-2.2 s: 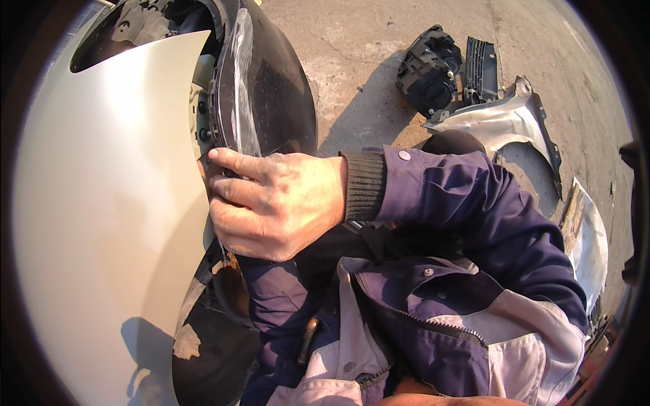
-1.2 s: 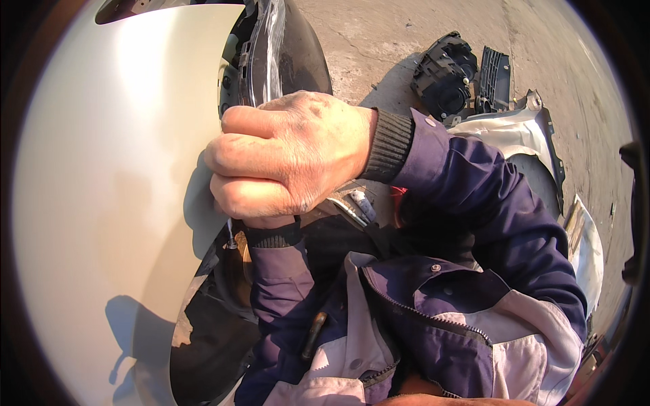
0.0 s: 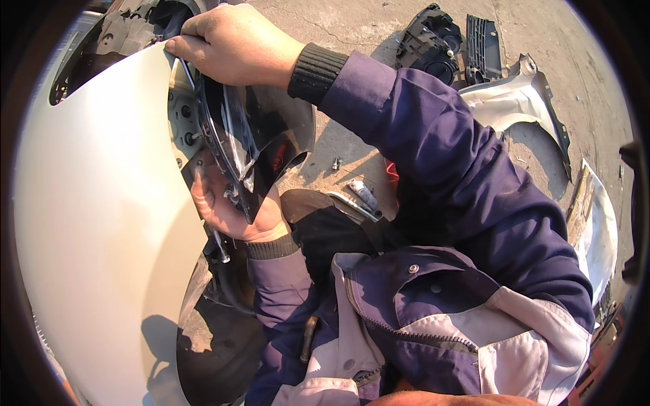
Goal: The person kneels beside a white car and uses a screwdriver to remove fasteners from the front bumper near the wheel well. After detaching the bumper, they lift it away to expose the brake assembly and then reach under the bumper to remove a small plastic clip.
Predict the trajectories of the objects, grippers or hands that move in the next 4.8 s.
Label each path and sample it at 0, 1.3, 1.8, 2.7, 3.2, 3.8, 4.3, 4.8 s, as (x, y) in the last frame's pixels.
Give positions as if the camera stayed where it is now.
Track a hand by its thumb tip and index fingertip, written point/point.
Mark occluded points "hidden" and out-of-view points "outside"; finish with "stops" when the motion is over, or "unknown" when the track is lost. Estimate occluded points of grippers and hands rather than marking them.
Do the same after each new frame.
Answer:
thin metal wrench: (188, 73) (186, 81) (162, 74) (165, 137) (197, 202) (210, 214) (204, 214) (157, 165)
left hand: (196, 168)/(208, 137) (276, 138)/(213, 124) (273, 142)/(219, 122) (244, 146)/(232, 127) (271, 146)/(228, 135) (248, 151)/(227, 137) (229, 162)/(232, 141) (228, 158)/(224, 138)
right hand: (176, 48)/(191, 51) (174, 61)/(197, 64) (172, 91)/(185, 76) (209, 140)/(195, 121) (230, 185)/(209, 166) (247, 202)/(211, 180) (236, 193)/(198, 179) (189, 159)/(182, 150)

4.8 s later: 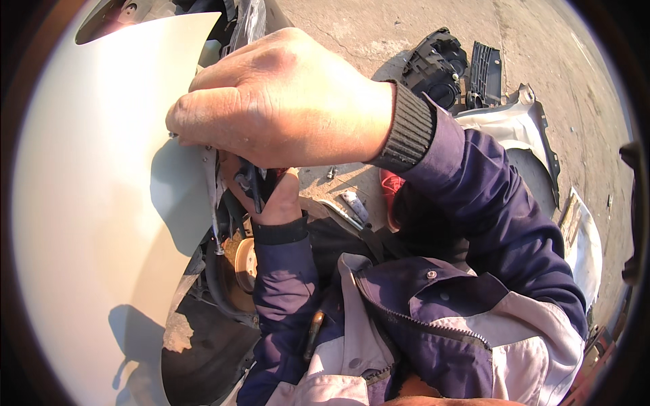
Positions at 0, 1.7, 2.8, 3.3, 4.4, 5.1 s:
thin metal wrench: (174, 134) hidden hidden (170, 83) (214, 62) (212, 67)
left hand: (235, 149)/(231, 129) (238, 176)/(237, 147) (229, 133)/(232, 109) (240, 136)/(234, 114) (284, 149)/(224, 124) (266, 139)/(234, 113)
right hand: (209, 134)/(205, 122) (234, 171)/(227, 152) (211, 91)/(181, 86) (204, 95)/(168, 76) (209, 19)/(220, 25) (208, 33)/(225, 37)

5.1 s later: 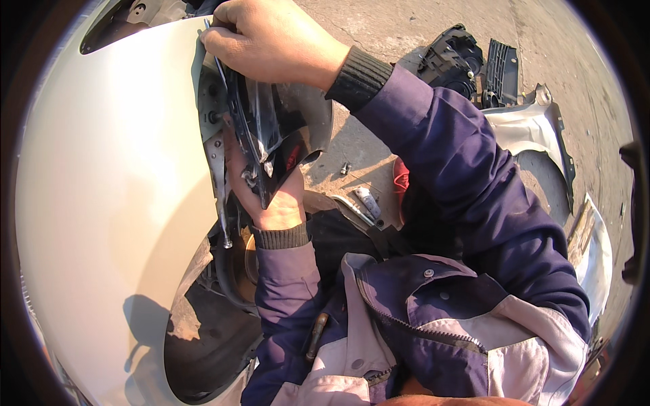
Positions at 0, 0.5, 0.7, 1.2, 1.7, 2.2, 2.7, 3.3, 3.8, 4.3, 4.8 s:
thin metal wrench: (218, 67) (220, 69) (198, 32) (182, 65) (170, 70) (185, 111) (193, 43) (223, 60) (219, 68) stops
left hand: (275, 135)/(243, 109) (285, 135)/(245, 107) (287, 132)/(246, 104) (236, 129)/(244, 104) (253, 130)/(247, 108) (257, 139)/(245, 117) (278, 138)/(247, 115) (283, 136)/(245, 111) (284, 138)/(237, 111) (285, 136)/(239, 109) (290, 133)/(241, 110)
right hand: (212, 34)/(230, 37) (213, 30)/(233, 32) (209, 40)/(224, 37) (203, 81)/(213, 63) (199, 87)/(204, 66) (197, 116)/(213, 98) (197, 67)/(212, 63) (213, 23)/(229, 30) (211, 38)/(222, 40) (215, 43)/(226, 38) (218, 38)/(227, 32)

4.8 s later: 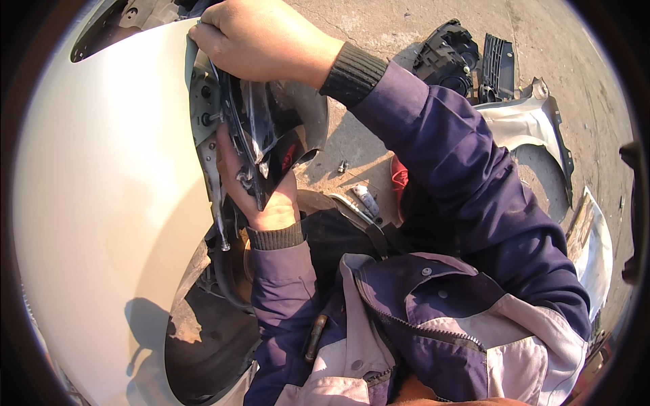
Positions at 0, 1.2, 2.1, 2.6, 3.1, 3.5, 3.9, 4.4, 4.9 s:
thin metal wrench: (214, 71) (160, 80) (166, 94) (215, 61) (211, 64) (213, 64) (216, 63) (218, 71) (189, 50)
left hand: (284, 134)/(235, 113) (287, 132)/(233, 114) (286, 140)/(242, 125) (290, 142)/(227, 119) (283, 141)/(220, 121) (282, 134)/(238, 113) (280, 128)/(235, 103) (285, 137)/(229, 109) (285, 131)/(236, 104)
right hand: (209, 41)/(218, 35) (165, 103)/(194, 85) (176, 112)/(204, 91) (205, 28)/(225, 26) (203, 33)/(219, 35) (208, 25)/(211, 13) (213, 24)/(222, 17) (218, 22)/(230, 18) (200, 58)/(207, 47)

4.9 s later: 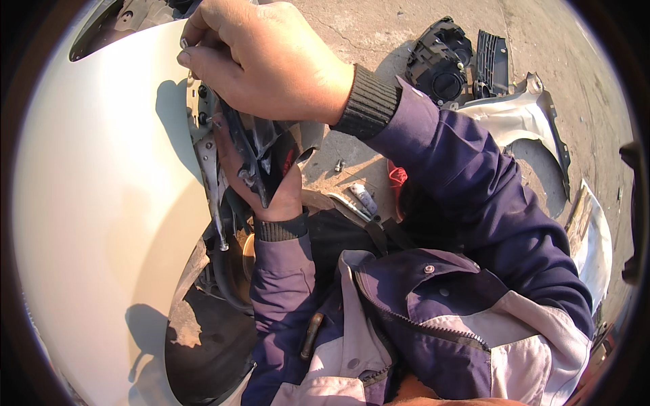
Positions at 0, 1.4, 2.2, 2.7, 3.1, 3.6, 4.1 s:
thin metal wrench: (187, 47) (167, 85) (215, 76) (210, 61) (211, 69) (212, 66) hidden
left hand: (281, 128)/(232, 103) (273, 128)/(241, 112) (274, 133)/(234, 119) (273, 139)/(227, 115) (283, 135)/(225, 114) (281, 136)/(223, 111) (285, 131)/(228, 110)
right hand: (197, 54)/(205, 43) (177, 103)/(195, 83) (202, 26)/(212, 28) (202, 35)/(208, 34) (203, 33)/(213, 37) (204, 33)/(206, 38) (184, 39)/(194, 42)

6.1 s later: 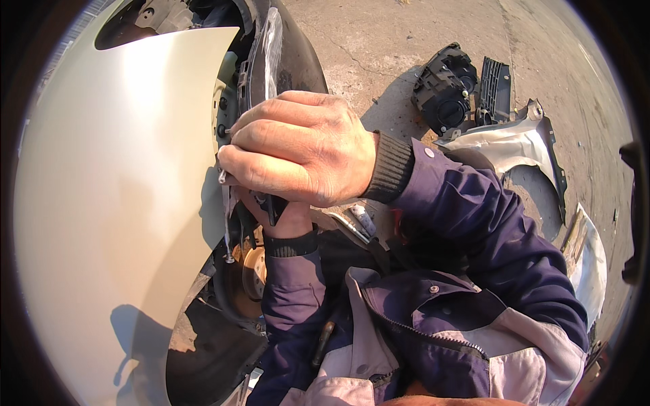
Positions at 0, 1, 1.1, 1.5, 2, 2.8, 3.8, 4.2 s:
thin metal wrench: (223, 177) (199, 121) (190, 120) (191, 99) (209, 89) (233, 78) hidden hidden
left hand: (241, 175)/(250, 144) (241, 155)/(242, 132) (240, 155)/(241, 132) (240, 151)/(241, 129) (286, 152)/(249, 130) (294, 160)/(243, 140) (296, 146)/(255, 124) (264, 144)/(247, 121)
right hand: (244, 173)/(235, 156) (211, 134)/(222, 113) (206, 136)/(218, 113) (204, 111)/(223, 97) (202, 108)/(205, 92) (223, 33)/(242, 38) (209, 88)/(217, 77) (214, 85)/(220, 73)

